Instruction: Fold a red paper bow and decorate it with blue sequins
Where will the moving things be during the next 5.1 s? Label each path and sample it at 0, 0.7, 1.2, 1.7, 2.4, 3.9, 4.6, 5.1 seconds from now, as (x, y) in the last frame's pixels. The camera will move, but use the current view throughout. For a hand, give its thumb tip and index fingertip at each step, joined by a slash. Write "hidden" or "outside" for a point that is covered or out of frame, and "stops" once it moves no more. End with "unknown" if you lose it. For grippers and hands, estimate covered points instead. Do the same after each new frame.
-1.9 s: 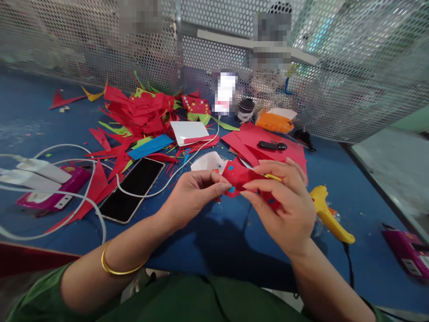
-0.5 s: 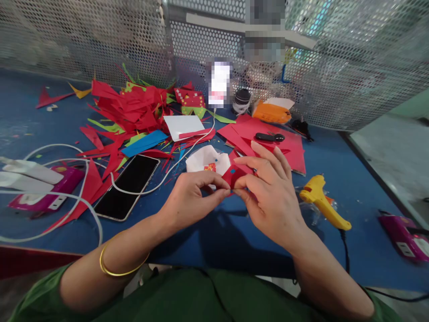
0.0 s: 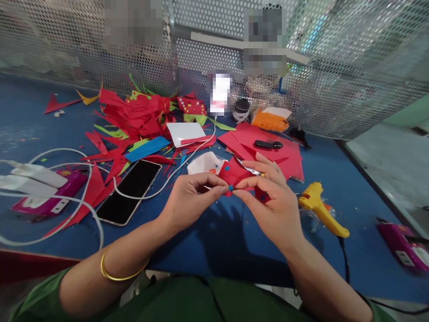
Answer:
red paper bow: (241, 176) (246, 184) (240, 188) (237, 193) (244, 196) (240, 197) (240, 177) (238, 178)
yellow hot glue gun: (320, 207) (320, 207) (320, 207) (320, 207) (320, 207) (320, 207) (318, 199) (317, 200)
blue sequin: (231, 188) (246, 191) (237, 191) (235, 192) (232, 193) (229, 192) (219, 170) (216, 172)
left hand: (229, 187)/(228, 191) (230, 198)/(230, 202) (230, 189)/(229, 189) (232, 192)/(232, 195) (231, 194)/(231, 195) (229, 181)/(225, 198) (223, 173)/(218, 177) (220, 172)/(217, 179)
right hand: (237, 188)/(238, 189) (245, 189)/(251, 196) (240, 190)/(244, 198) (237, 191)/(239, 197) (240, 187)/(240, 178) (240, 189)/(239, 178) (318, 202)/(327, 195) (316, 209)/(321, 205)

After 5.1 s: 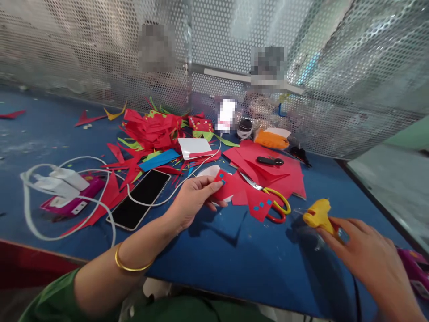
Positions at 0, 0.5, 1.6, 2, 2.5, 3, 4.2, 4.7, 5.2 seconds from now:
red paper bow: (243, 190) (240, 188) (233, 178) stops
yellow hot glue gun: (320, 217) hidden (252, 215) (252, 215) (251, 214) (251, 215) (251, 216) (251, 214) (289, 212)
blue sequin: (223, 182) (219, 178) (218, 173) stops
left hand: (226, 183)/(223, 190) (224, 179)/(220, 186) (223, 183)/(223, 178) stops

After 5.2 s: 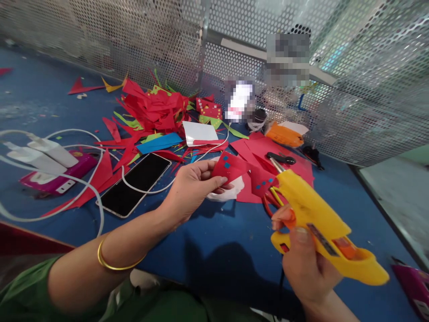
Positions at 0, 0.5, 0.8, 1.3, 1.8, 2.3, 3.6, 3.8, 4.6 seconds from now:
red paper bow: (245, 170) (243, 166) (244, 162) (235, 152) (226, 142) (222, 141) (223, 143) (223, 143) (243, 180)
yellow hot glue gun: (320, 225) (388, 205) (331, 213) (321, 214) (324, 218) (327, 223) stops
blue sequin: (227, 165) (223, 160) (222, 155) (212, 146) (201, 139) (197, 138) (200, 140) (199, 141) (231, 174)
left hand: (232, 178)/(231, 169) (229, 173)/(226, 165) (228, 169)/(224, 164) (218, 159)/(215, 153) (209, 152)/(204, 148) (205, 151)/(203, 147) (207, 151)/(204, 148) (207, 151)/(204, 149) (234, 186)/(233, 179)
right hand: (290, 225)/(281, 218) (365, 205)/(345, 199) (327, 220)/(331, 214) (320, 222)/(323, 217) (268, 184)/(260, 184) (224, 183)/(224, 186) (228, 173)/(228, 178) (228, 174)/(228, 179) (255, 183)/(251, 188)

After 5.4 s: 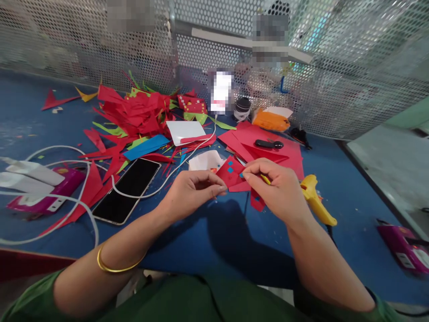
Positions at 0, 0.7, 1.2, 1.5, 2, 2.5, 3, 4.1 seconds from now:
red paper bow: (241, 179) (229, 172) (232, 175) (234, 174) (238, 179) (233, 181) (228, 177) (235, 181)
blue sequin: (231, 170) (224, 169) (224, 168) (226, 169) (228, 171) (225, 176) stops
blue sequin: (242, 175) (225, 185) (224, 183) (225, 187) (239, 179) (231, 182) (225, 184) (224, 182)
right hand: (245, 174)/(244, 180) (233, 179)/(229, 183) (239, 175)/(235, 177) (230, 180)/(230, 183) (240, 175)/(243, 180) (236, 178)/(238, 184) (231, 181)/(232, 188) (241, 177)/(239, 169)

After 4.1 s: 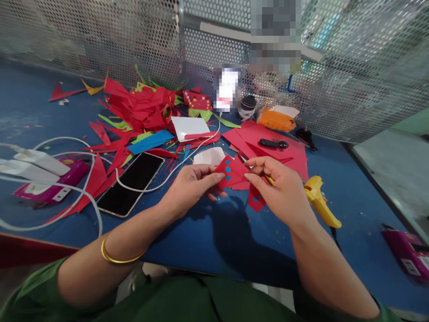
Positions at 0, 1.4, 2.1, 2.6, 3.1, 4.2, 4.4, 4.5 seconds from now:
red paper bow: (240, 177) (248, 164) (259, 157) (243, 175) (337, 157) (255, 154) (249, 161) (249, 163)
blue sequin: (228, 170) (229, 156) (247, 147) (235, 173) (322, 194) (239, 159) (235, 161) (235, 162)
blue sequin: (228, 178) hidden (245, 156) (238, 183) hidden (243, 166) (237, 168) (237, 171)
left hand: (230, 175)/(227, 183) (239, 165)/(234, 170) (215, 145)/(210, 161) (234, 156)/(232, 162) (199, 131)/(190, 157) (228, 154)/(227, 145) (237, 171)/(228, 174) (236, 171)/(226, 178)
right hand: (246, 174)/(244, 166) (274, 155)/(267, 152) (272, 157)/(268, 162) (262, 171)/(260, 176) (339, 145)/(325, 147) (272, 162)/(268, 163) (266, 164)/(260, 166) (259, 166)/(257, 163)

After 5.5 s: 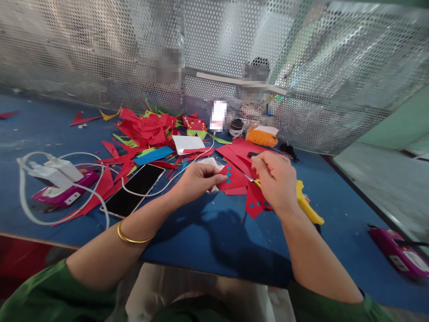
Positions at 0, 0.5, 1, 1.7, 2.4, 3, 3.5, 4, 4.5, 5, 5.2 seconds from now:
red paper bow: (243, 184) (241, 187) (242, 186) (236, 188) (239, 192) (234, 181) (234, 181) (226, 158) (234, 166) (231, 158) (227, 158)
left hand: (228, 177)/(220, 188) (229, 181)/(222, 192) (228, 178)/(221, 189) (228, 178)/(219, 189) (227, 178)/(218, 190) (226, 174)/(222, 184) (226, 173)/(222, 183) (213, 156)/(211, 164) (223, 168)/(220, 175) (216, 160)/(212, 172) (214, 158)/(211, 169)
right hand: (252, 158)/(252, 171) (236, 168)/(239, 177) (243, 163)/(248, 172) (232, 171)/(235, 178) (238, 166)/(241, 172) (232, 171)/(233, 173) (234, 171)/(238, 177) (242, 160)/(238, 169) (232, 165)/(238, 174) (242, 170)/(247, 184) (271, 163)/(272, 191)

